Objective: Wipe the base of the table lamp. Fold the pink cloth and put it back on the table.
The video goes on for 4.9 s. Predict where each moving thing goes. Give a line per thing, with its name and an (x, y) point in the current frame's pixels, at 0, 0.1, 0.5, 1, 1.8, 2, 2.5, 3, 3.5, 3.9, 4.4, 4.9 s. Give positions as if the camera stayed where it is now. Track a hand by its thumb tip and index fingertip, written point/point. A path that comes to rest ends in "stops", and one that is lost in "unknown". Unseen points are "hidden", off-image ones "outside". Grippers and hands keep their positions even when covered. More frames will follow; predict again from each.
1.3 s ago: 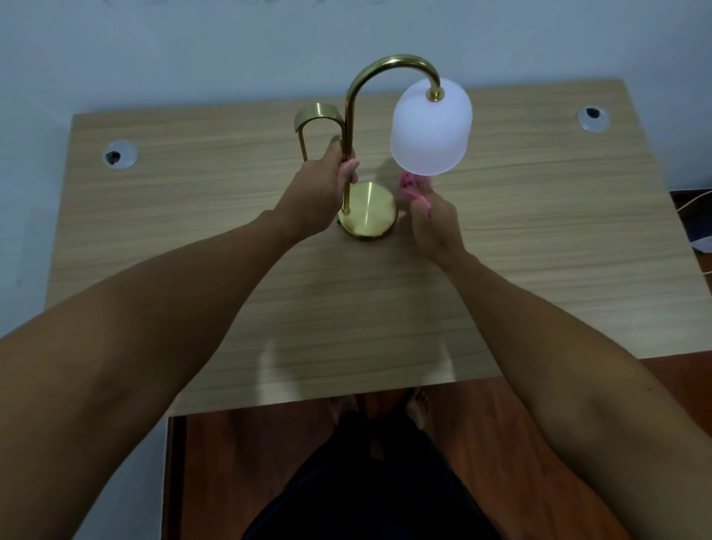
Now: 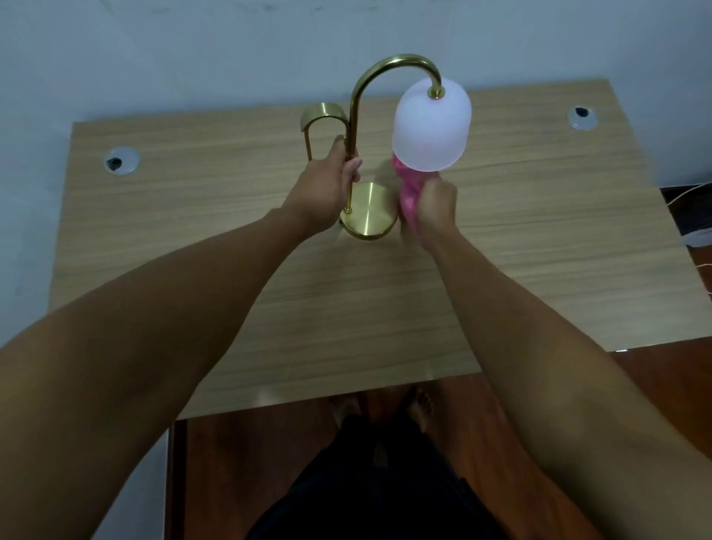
pink cloth: (411, 189) (382, 195) (395, 194) (360, 242) (365, 228) (384, 231) (393, 228) (296, 269) (407, 269) (499, 271) (565, 280) (552, 282)
left hand: (356, 156)/(351, 154) (355, 156)/(350, 152) (355, 158)/(352, 154) (356, 157)/(353, 160) (357, 157)/(355, 159) (356, 157)/(352, 159) (357, 157)/(353, 160) (356, 167)/(353, 169) (359, 224)/(369, 253) (463, 246)/(466, 247) (533, 261)/(540, 263) (526, 264)/(517, 262)
right hand: (408, 178)/(404, 185) (369, 173)/(363, 181) (384, 210)/(378, 187) (331, 252)/(336, 240) (363, 268)/(353, 242) (386, 259)/(370, 234) (401, 213)/(388, 215) (311, 238)/(300, 242) (420, 232)/(409, 237) (523, 233)/(516, 244) (596, 251)/(578, 255) (598, 268)/(581, 264)

